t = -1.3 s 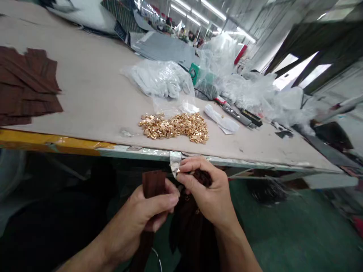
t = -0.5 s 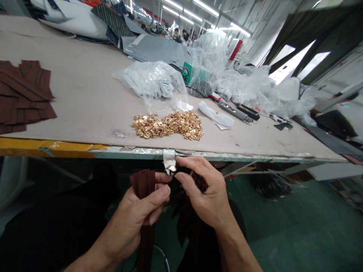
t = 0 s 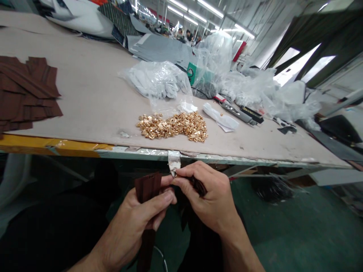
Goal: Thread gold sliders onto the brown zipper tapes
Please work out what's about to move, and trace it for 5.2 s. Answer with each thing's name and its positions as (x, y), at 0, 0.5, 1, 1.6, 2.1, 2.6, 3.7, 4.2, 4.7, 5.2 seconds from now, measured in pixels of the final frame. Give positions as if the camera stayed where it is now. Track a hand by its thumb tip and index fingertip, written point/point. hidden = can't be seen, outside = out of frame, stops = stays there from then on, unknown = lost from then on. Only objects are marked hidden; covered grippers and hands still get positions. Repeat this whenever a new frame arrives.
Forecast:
bunch of brown zippers with gold sliders: (194, 223) (192, 225) (192, 255) (195, 248) (190, 240) (201, 243) (200, 236) (198, 234) (198, 233) (197, 231)
brown zipper tape: hidden hidden hidden (166, 213) (168, 219) (180, 227) (180, 218) (179, 217) stops
brown zipper tape: (148, 187) (147, 187) (158, 201) (139, 185) (147, 184) (145, 179) (147, 173) stops
left hand: (175, 190)/(176, 183) (175, 193)/(170, 197) (192, 227)/(190, 209) (164, 177)/(166, 190) (176, 184)/(171, 190) (175, 180)/(170, 195) (177, 177)/(169, 191) stops
right hand: (176, 179)/(174, 177) (171, 175)/(174, 174) (163, 204)/(172, 199) (177, 188)/(177, 190) (180, 191)/(178, 189) (184, 178)/(191, 191) (182, 179)/(189, 188) stops

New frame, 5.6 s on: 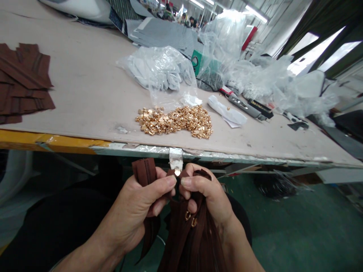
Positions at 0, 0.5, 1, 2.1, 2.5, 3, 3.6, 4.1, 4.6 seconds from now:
gold zipper slider: (178, 172) (178, 172) (177, 172) (177, 170) (188, 191) hidden hidden hidden hidden
bunch of brown zippers with gold sliders: (199, 238) (197, 237) (194, 235) (193, 208) (201, 217) (207, 210) (202, 198) (180, 247) (179, 233)
brown zipper tape: (178, 219) (177, 218) (174, 215) (173, 188) (169, 208) hidden hidden hidden hidden
brown zipper tape: (145, 172) (145, 172) (145, 172) (149, 169) (148, 169) (154, 183) (141, 179) (147, 185) (142, 179)
left hand: (178, 176)/(169, 191) (178, 176)/(169, 191) (179, 177)/(173, 189) (175, 163)/(173, 176) (181, 166)/(175, 175) (186, 185)/(177, 197) (172, 178)/(167, 189) (169, 182)/(169, 204) (174, 180)/(169, 184)
right hand: (183, 180)/(192, 186) (181, 180)/(189, 186) (178, 175)/(187, 185) (182, 138)/(185, 150) (181, 148)/(189, 160) (188, 157)/(194, 159) (189, 136)/(191, 142) (171, 192)/(165, 197) (180, 186)/(166, 181)

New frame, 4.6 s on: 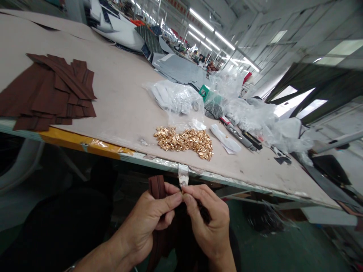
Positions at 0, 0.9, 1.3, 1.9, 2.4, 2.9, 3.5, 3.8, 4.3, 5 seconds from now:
gold zipper slider: (183, 193) (185, 184) (185, 184) (185, 184) (185, 184) (185, 184) (186, 184) (186, 183) (186, 183) hidden
bunch of brown zippers with gold sliders: (187, 238) (187, 260) (192, 257) (188, 248) (201, 250) (200, 243) (200, 238) (202, 234) (199, 223) (224, 222)
brown zipper tape: hidden hidden (182, 216) (174, 235) (182, 231) (182, 226) (182, 222) (184, 219) (184, 210) (212, 221)
brown zipper tape: (157, 187) (166, 208) (164, 208) (159, 192) (159, 187) (162, 181) (162, 180) (162, 180) (167, 180) (165, 188)
left hand: (185, 192)/(178, 196) (180, 214)/(180, 213) (181, 204)/(182, 223) (179, 192)/(174, 207) (183, 192)/(177, 208) (188, 190)/(176, 205) (188, 188)/(179, 200) (187, 183)/(178, 198) (184, 176)/(179, 198) (187, 188)/(178, 203)
right hand: (188, 199)/(180, 192) (171, 211)/(174, 198) (186, 205)/(185, 210) (187, 216)/(183, 216) (195, 196)/(188, 207) (190, 194)/(196, 201) (190, 190)/(193, 199) (191, 184)/(193, 193) (191, 162)/(193, 173) (200, 166)/(201, 166)

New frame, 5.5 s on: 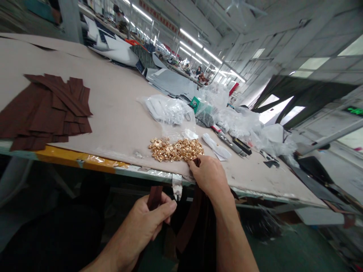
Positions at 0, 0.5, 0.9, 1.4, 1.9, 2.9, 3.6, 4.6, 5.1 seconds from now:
gold zipper slider: hidden hidden (177, 202) (178, 197) (179, 193) stops
bunch of brown zippers with gold sliders: (200, 223) (193, 256) (186, 251) (178, 247) (183, 253) (187, 259) (190, 251) (189, 248) (190, 245)
brown zipper tape: (155, 198) (159, 204) (157, 199) (155, 197) (162, 208) (173, 225) (176, 218) stops
left hand: (178, 199)/(171, 212) (178, 202)/(174, 225) (179, 201)/(175, 206) (179, 197)/(176, 201) (168, 209)/(166, 212) (179, 205)/(172, 216) (181, 201)/(172, 214) (182, 198)/(174, 209) (182, 195)/(175, 207)
right hand: (191, 160)/(192, 166) (176, 214)/(179, 217) (181, 206)/(175, 206) (181, 203)/(176, 200) (172, 211)/(175, 211) (181, 213)/(179, 213) (185, 200)/(190, 211) (183, 196)/(185, 208) (184, 191)/(184, 204)

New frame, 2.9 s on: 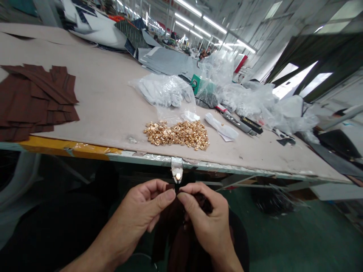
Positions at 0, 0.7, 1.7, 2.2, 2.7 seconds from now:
bunch of brown zippers with gold sliders: (187, 240) (190, 232) (189, 230) (190, 227) (195, 220)
brown zipper tape: (172, 208) (174, 201) (175, 201) (177, 200) (174, 189)
left hand: (177, 188)/(172, 199) (179, 184)/(170, 197) (181, 180)/(173, 192) (181, 177)/(174, 190) (187, 189)/(176, 196)
right hand: (179, 195)/(177, 195) (184, 183)/(190, 193) (181, 179)/(185, 190) (182, 174)/(184, 187) (180, 164)/(183, 175)

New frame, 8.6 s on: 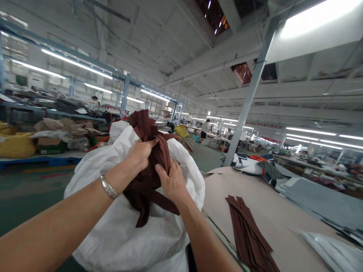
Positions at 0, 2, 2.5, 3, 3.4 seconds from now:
bundle of brown zipper tapes: (152, 144) (158, 160) (157, 157) (155, 150) (151, 164)
right hand: (158, 164)/(164, 157) (147, 184)/(158, 165) (159, 176)/(157, 169) unknown

